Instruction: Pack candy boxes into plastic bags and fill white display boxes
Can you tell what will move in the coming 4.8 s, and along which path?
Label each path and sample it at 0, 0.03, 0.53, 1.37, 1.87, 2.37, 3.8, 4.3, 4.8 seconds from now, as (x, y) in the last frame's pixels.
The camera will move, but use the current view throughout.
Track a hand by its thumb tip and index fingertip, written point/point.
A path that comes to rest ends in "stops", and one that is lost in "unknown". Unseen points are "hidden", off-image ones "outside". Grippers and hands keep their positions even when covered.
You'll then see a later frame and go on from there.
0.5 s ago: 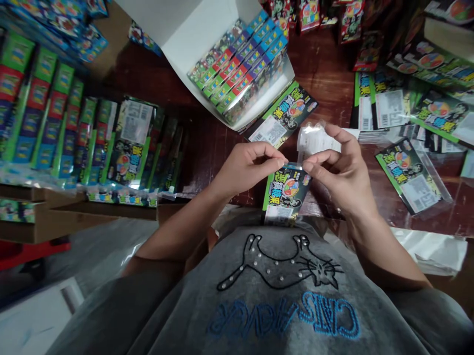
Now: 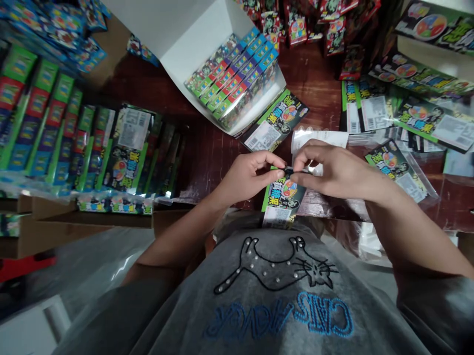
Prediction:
green and black candy box in clear bag: (284, 197) (283, 197) (284, 181) (238, 176) (294, 31) outside hidden hidden hidden
green and black candy box in clear bag: (276, 122) (276, 122) (276, 122) (242, 183) (296, 53) outside hidden hidden hidden
green and black candy box in clear bag: (129, 149) (129, 149) (129, 149) (129, 149) (129, 149) (129, 149) (148, 146) (211, 164) (278, 183)
white display box with open lid: (232, 76) (232, 76) (232, 76) (232, 76) (227, 75) (244, 90) (235, 84) stops
left hand: (284, 175)/(284, 169) (283, 175)/(284, 170) (269, 158)/(275, 149) (237, 201)/(235, 181) (186, 16)/(211, 41) (247, 58)/(227, 62) (155, 166)/(147, 139) unknown
right hand: (293, 176)/(298, 173) (293, 176)/(297, 172) (301, 153)/(300, 141) (245, 178)/(249, 141) (316, 69)/(322, 13) outside (171, 153)/(184, 131) unknown

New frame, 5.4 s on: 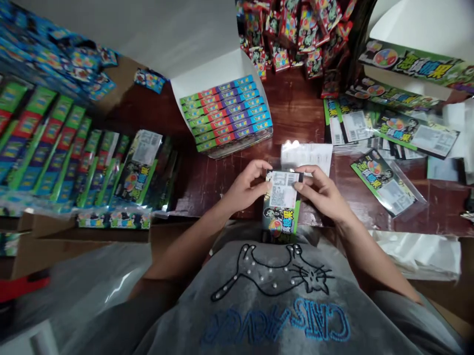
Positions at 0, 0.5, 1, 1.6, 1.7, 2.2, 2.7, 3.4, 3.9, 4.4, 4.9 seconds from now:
green and black candy box in clear bag: (281, 204) (284, 200) (292, 200) (291, 197) (293, 197) (293, 201) (263, 194) (278, 192) (271, 204) stops
left hand: (273, 186)/(272, 170) (284, 169)/(281, 170) (294, 172)/(292, 170) (295, 165)/(292, 164) (296, 166)/(293, 164) (297, 174)/(292, 167) (255, 176)/(240, 159) (271, 200)/(252, 161) (259, 195)/(260, 183) (260, 180)/(258, 180) (263, 190)/(261, 188)
right hand: (294, 186)/(293, 171) (296, 172)/(299, 170) (311, 164)/(306, 158) (310, 154)/(310, 158) (317, 154)/(316, 151) (299, 174)/(298, 142) (297, 182)/(306, 137) (293, 187)/(320, 155) (283, 191)/(292, 155) (277, 185)/(295, 142) (282, 187)/(282, 167)

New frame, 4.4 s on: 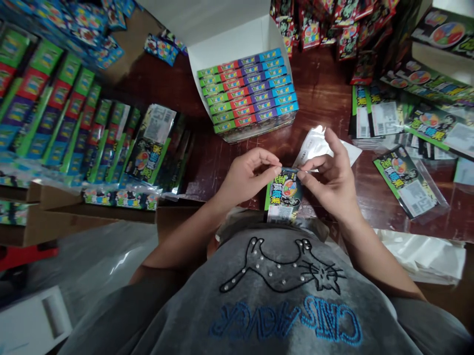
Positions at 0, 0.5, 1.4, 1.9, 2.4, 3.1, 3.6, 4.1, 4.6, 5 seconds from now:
green and black candy box in clear bag: (284, 195) (287, 196) (258, 184) (213, 16) (224, 34) (237, 55) stops
green and black candy box in clear bag: (151, 144) (151, 144) (151, 144) (151, 144) (153, 142) (268, 177) (296, 194) (304, 191) (306, 192) (310, 194)
left hand: (281, 167)/(278, 167) (284, 177)/(282, 176) (219, 152)/(223, 142) (136, 41)/(146, 34) (173, 159)/(151, 141) (253, 172)/(237, 135) (288, 167)/(286, 166) (305, 162)/(302, 162) (309, 165)/(306, 167) (313, 171)/(311, 169)
right hand: (300, 173)/(326, 127) (308, 176)/(309, 154) (258, 173)/(230, 123) (233, 12)/(224, 6) unknown

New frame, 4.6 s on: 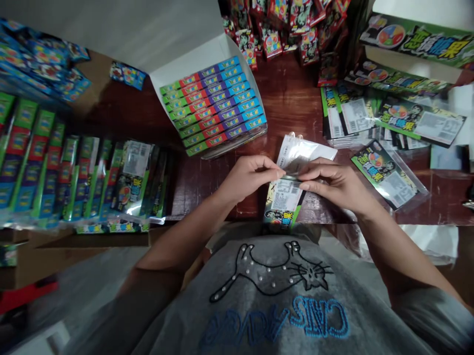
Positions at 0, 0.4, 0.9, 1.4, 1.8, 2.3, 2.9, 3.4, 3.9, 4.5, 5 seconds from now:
green and black candy box in clear bag: (283, 204) (290, 204) (286, 201) (289, 202) (288, 206) (277, 213) (271, 209) (268, 215) (268, 222) (276, 226) (273, 218)
white sticker sheet: (305, 158) (305, 162) (306, 166) (299, 159) (294, 162) stops
left hand: (284, 176)/(283, 177) (290, 180)/(289, 178) (287, 173)/(285, 170) (290, 172)/(289, 171) (288, 180)/(288, 179) (280, 191)/(275, 183) (262, 207)/(254, 189) (268, 208)/(258, 174) (262, 188)/(262, 181) (276, 200)/(274, 191) (275, 195)/(276, 191)
right hand: (299, 190)/(299, 185) (296, 144)/(294, 126) (296, 147)/(297, 148) (294, 141)/(294, 142) (299, 185)/(290, 155) (286, 188)/(282, 154) (301, 187)/(327, 153) (289, 188)/(311, 145) (288, 194)/(312, 150) (298, 198)/(303, 159) (283, 192)/(284, 181)

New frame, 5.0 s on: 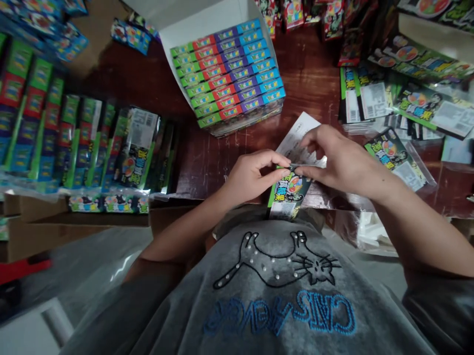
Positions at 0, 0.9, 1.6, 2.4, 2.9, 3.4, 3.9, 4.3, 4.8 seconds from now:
green and black candy box in clear bag: (289, 192) (222, 33) hidden hidden hidden hidden hidden hidden hidden
green and black candy box in clear bag: (138, 147) (138, 147) (138, 147) (138, 147) (138, 147) (138, 147) (151, 160) (169, 175) (258, 203)
white sticker sheet: (302, 138) (302, 138) (328, 152) (337, 142) (330, 150) (335, 160) (319, 168) stops
left hand: (289, 173)/(289, 168) (226, 67)/(220, 49) (320, 147)/(325, 136) (317, 132)/(310, 130) (314, 155)/(314, 150) (309, 161)/(318, 159) (187, 181)/(154, 166) (172, 182)/(148, 168) (251, 187)/(250, 159)
right hand: (296, 169)/(298, 159) outside/(261, 12) (343, 146)/(343, 140) (348, 134)/(347, 138) (339, 138)/(338, 141) (338, 136)/(342, 110) (203, 188)/(209, 165) (164, 177)/(188, 158) (268, 169)/(269, 156)

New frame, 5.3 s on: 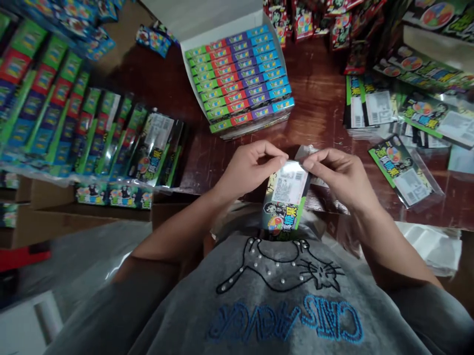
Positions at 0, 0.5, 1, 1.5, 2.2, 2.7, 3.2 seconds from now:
green and black candy box in clear bag: (285, 198) (301, 195) (306, 195) (324, 192) (302, 159) (286, 188) (268, 190)
white sticker sheet: (315, 168) (315, 168) (333, 165) (339, 169) stops
left hand: (287, 157)/(286, 160) (310, 167)/(309, 162) (316, 165)/(315, 162) (326, 168)/(324, 158) (251, 150)/(231, 127) (290, 174)/(275, 147) (258, 162)/(258, 163)
right hand: (303, 163)/(305, 164) (346, 161)/(336, 161) (354, 159)/(349, 163) (334, 166)/(334, 136) (349, 179)/(389, 143) (300, 169)/(334, 124) (276, 179)/(285, 136)

